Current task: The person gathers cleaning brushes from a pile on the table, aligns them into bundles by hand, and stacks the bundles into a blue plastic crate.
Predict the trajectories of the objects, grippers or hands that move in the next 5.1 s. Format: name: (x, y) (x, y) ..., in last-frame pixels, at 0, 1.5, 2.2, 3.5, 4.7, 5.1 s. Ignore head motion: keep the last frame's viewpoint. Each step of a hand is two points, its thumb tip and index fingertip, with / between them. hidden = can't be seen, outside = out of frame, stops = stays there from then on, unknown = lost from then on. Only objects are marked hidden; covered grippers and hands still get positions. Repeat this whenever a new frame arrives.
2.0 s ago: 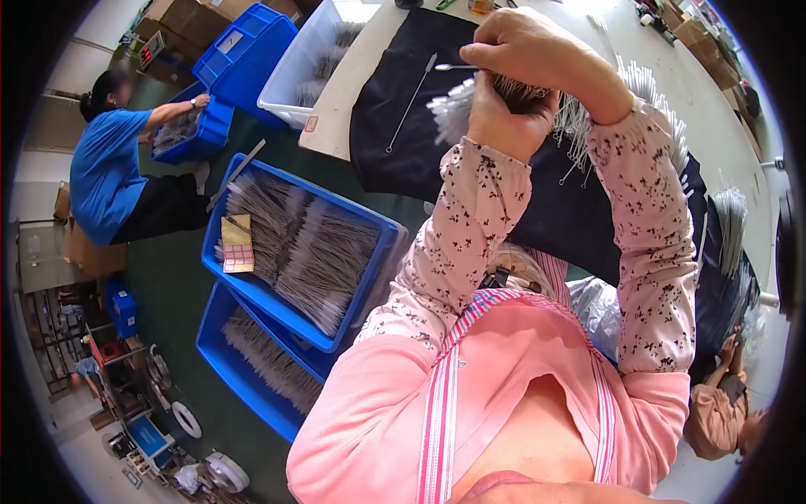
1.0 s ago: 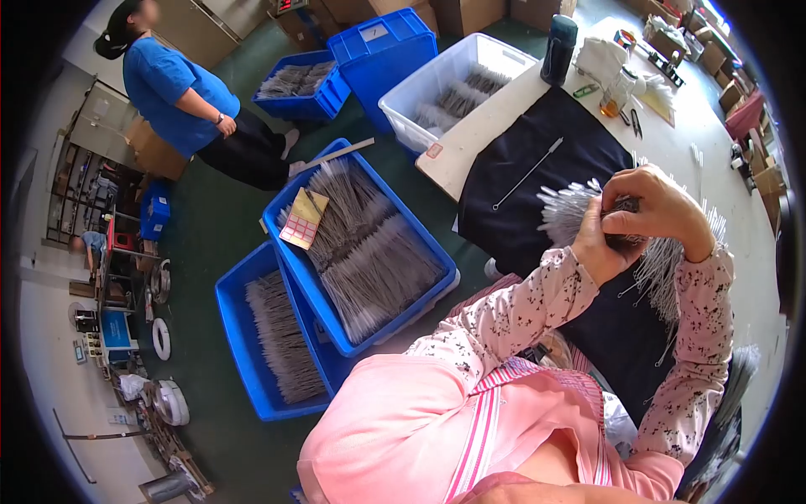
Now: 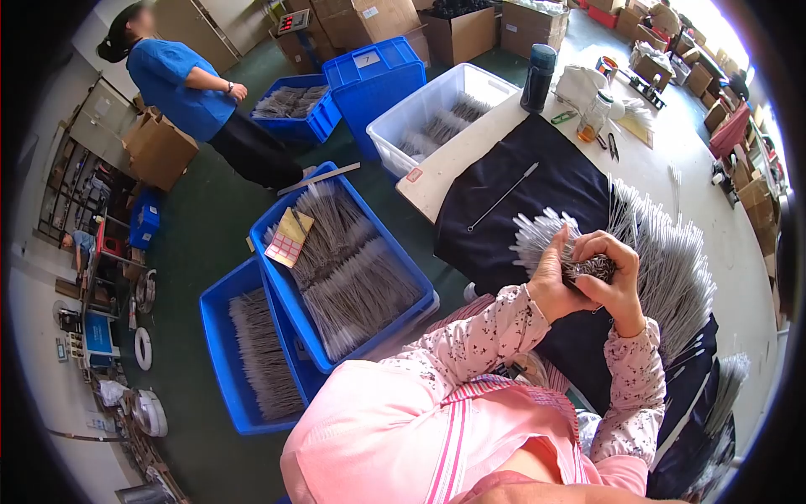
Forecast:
bundle of white-bristled wire brushes: (564, 255) (531, 257) (520, 312) (460, 277) (351, 311) (353, 314)
left hand: (567, 223)/(592, 242) (533, 335)/(554, 298) (507, 373)/(516, 353) (465, 335)/(471, 324) (348, 294)/(357, 293) (349, 322)/(372, 298)
right hand: (580, 281)/(585, 260) (509, 412)/(528, 395) (607, 246)/(590, 215) (565, 238)/(540, 204) (480, 324)/(477, 321) (476, 325)/(474, 320)

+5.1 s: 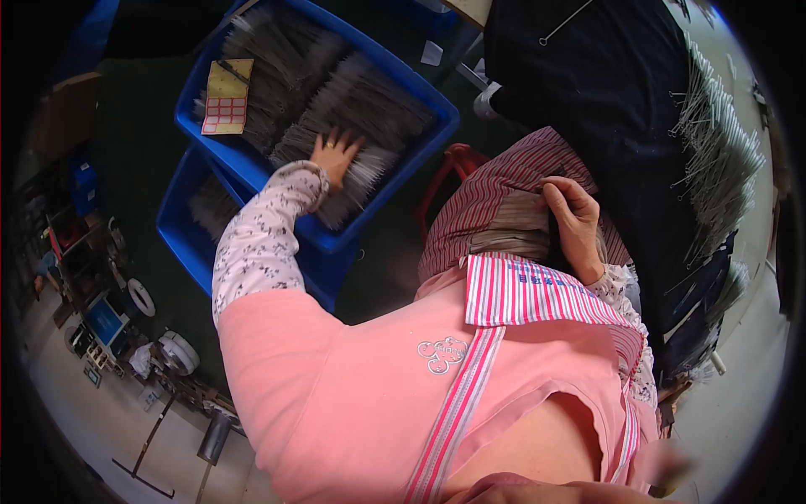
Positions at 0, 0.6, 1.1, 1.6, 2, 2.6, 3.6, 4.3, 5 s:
bundle of white-bristled wire brushes: (338, 164) (337, 143) hidden hidden hidden hidden hidden hidden hidden
single wire cleaning brush: (573, 16) (573, 16) outside outside (676, 45) (745, 136) (731, 232) (737, 234) hidden
bundle of white-bristled wire brushes: hidden hidden hidden hidden hidden hidden (741, 243) (742, 241) (746, 260)
left hand: (335, 179)/(359, 138) (356, 181)/(367, 136) (613, 29)/(595, 7) outside (687, 81)/(688, 80) (752, 210)/(742, 206) (733, 235)/(740, 237) (736, 230)/(746, 230) (758, 240)/(764, 235)
right hand: (547, 191)/(540, 181) (596, 192)/(594, 182) (640, 215)/(633, 207) (709, 285)/(708, 279) (724, 253)/(716, 249) (734, 219)/(725, 220) (747, 235)/(741, 230) (746, 232)/(744, 230) (752, 257)/(750, 250)

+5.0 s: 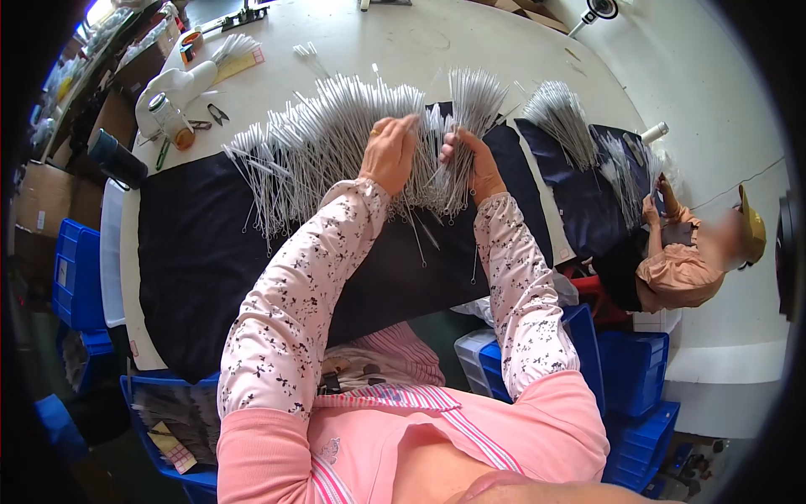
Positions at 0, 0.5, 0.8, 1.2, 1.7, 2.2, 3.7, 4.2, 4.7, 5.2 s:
bundle of white-bristled wire brushes: (463, 141) (468, 141) (469, 227) (523, 187) (337, 234) (237, 350) (261, 376) (256, 357) (189, 357) (204, 284)
left hand: (414, 133)/(416, 114) (436, 134)/(454, 145) (433, 136)/(451, 143) (459, 142)/(471, 140) (333, 272)/(328, 226) (253, 399)/(284, 372) (300, 418)/(311, 375) (257, 371)/(278, 362) (206, 363)/(182, 329) (199, 246)/(193, 234)
right hand: (461, 129)/(453, 131) (450, 147)/(450, 149) (452, 204)/(457, 204) (484, 194)/(489, 193) (318, 263)/(321, 248) (245, 387)/(235, 348) (185, 321)/(189, 317) (258, 354)/(236, 352) (230, 375)/(221, 361) (129, 330)/(138, 291)

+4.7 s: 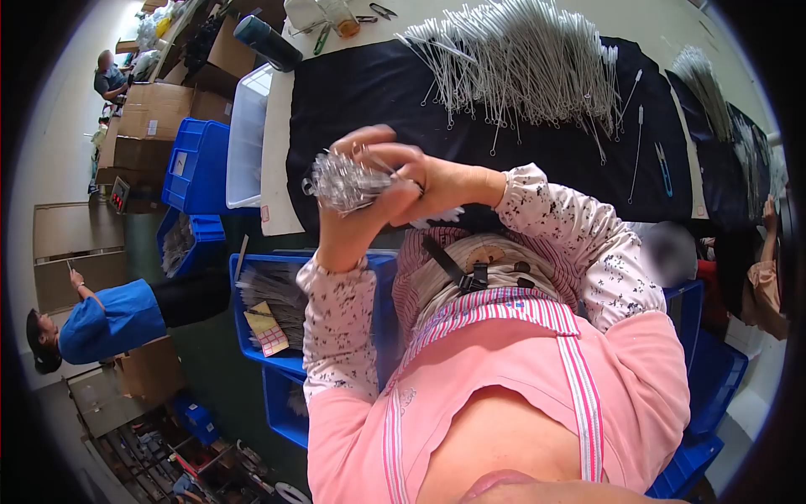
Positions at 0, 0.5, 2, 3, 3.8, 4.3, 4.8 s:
bundle of white-bristled wire brushes: (365, 186) (381, 137) (404, 170) (424, 217) (435, 222) (437, 218) (429, 181)
left hand: (402, 178)/(379, 143) (383, 100)/(378, 88) (435, 251)/(389, 194) (421, 245)/(451, 232) (430, 245)/(448, 231) (437, 251)/(462, 235) (466, 223)/(461, 220)
right hand: (398, 222)/(390, 208) (308, 137)/(325, 108) (397, 206)/(388, 189) (440, 205)/(433, 202) (449, 209)/(443, 211) (453, 210)/(435, 210) (488, 201)/(479, 188)

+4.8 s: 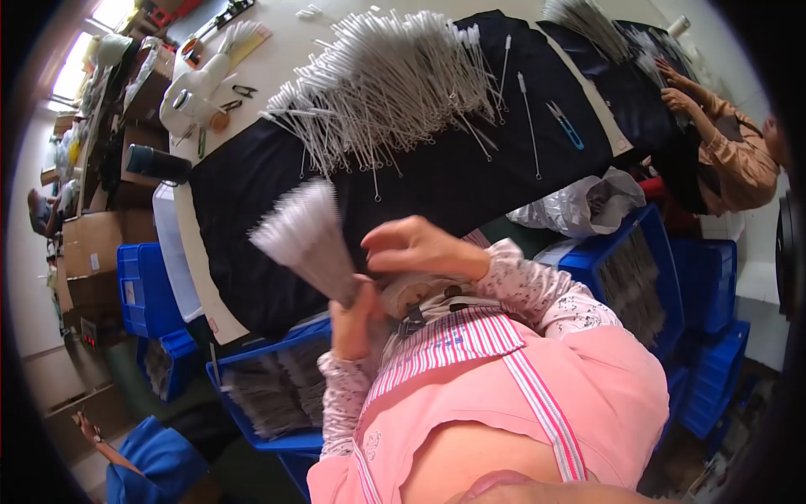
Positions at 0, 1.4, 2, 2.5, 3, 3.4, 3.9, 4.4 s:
bundle of white-bristled wire brushes: (324, 258) (233, 238) stops
bundle of white-bristled wire brushes: hidden hidden (441, 59) (455, 57) (476, 48) (464, 56) (466, 51) (482, 0)
left hand: (369, 285)/(366, 282) (401, 114)/(378, 73) (440, 98)/(418, 61) (442, 96)/(423, 67) (440, 96)/(423, 70) (454, 95)/(453, 79) stops
right hand: (377, 261)/(367, 249) (470, 56)/(484, 66) (427, 69)/(458, 53) (439, 62)/(462, 54) (467, 54)/(479, 52) (457, 61)/(468, 57) (463, 63)/(465, 56) (497, 11)/outside

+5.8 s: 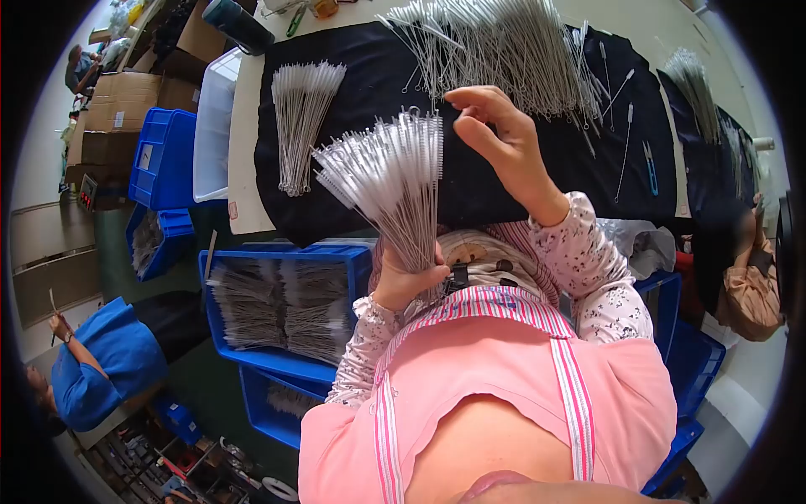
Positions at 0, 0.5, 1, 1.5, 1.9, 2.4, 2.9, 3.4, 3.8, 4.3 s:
bundle of white-bristled wire brushes: (401, 205) (408, 206) (405, 213) (403, 210) (383, 189) (397, 176) (394, 202) (406, 213) (400, 212) (403, 195)
single wire cleaning brush: hidden hidden (519, 176) (562, 17) hidden hidden hidden hidden hidden hidden
left hand: (447, 272)/(436, 253) (450, 275)/(428, 233) (449, 272)/(418, 229) (442, 254)/(437, 244) (409, 210)/(419, 211) (438, 234)/(434, 189) (444, 256)/(429, 220) (461, 270)/(453, 256) (452, 260)/(441, 230) (439, 242)/(434, 216)
right hand: (455, 127)/(451, 105) (437, 59)/(433, 61) (430, 90)/(423, 88) outside (487, 69)/(486, 46) (439, 157)/(431, 180) (448, 128)/(445, 116) (445, 102)/(443, 106) outside (436, 199)/(418, 198)

